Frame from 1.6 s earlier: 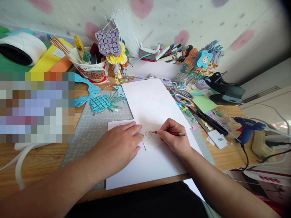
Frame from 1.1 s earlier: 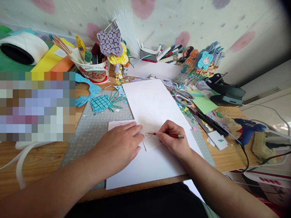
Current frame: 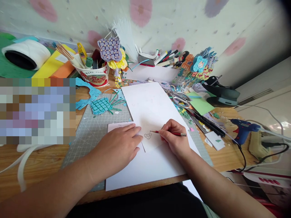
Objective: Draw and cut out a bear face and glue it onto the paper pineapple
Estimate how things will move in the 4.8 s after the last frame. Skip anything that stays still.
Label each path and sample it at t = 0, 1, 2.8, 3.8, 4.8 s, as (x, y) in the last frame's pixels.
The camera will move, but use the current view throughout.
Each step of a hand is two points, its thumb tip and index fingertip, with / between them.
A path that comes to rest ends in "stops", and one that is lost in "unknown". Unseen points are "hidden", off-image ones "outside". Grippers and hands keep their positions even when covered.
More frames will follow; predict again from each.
red pencil: (168, 133) (165, 135) (187, 123) stops
cream multicolor ballpoint pen: hidden hidden hidden (163, 120) (156, 118)
left hand: (136, 145)/(141, 140) (136, 146)/(141, 140) (130, 143)/(139, 132) (145, 130)/(146, 124) (142, 128)/(140, 125)
right hand: (159, 130)/(165, 134) (156, 130)/(161, 136) (187, 73)/(180, 64) (186, 107)/(183, 109) (176, 112)/(175, 109)

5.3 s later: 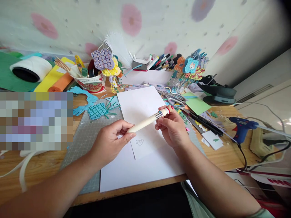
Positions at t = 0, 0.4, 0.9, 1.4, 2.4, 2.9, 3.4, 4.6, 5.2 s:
cream multicolor ballpoint pen: (148, 122) (155, 131) (159, 130) (150, 132) (153, 130) (163, 127) (163, 131) stops
left hand: (135, 133)/(134, 131) (139, 138)/(139, 137) (140, 145)/(142, 142) (141, 140)/(133, 153) (142, 140)/(138, 153) (145, 169)/(148, 166) (147, 178)/(150, 166) stops
right hand: (158, 120)/(161, 111) (148, 135)/(144, 130) (144, 138)/(150, 134) (172, 109)/(165, 113) (160, 128)/(158, 117) (148, 131)/(156, 130) (145, 134)/(154, 137) stops

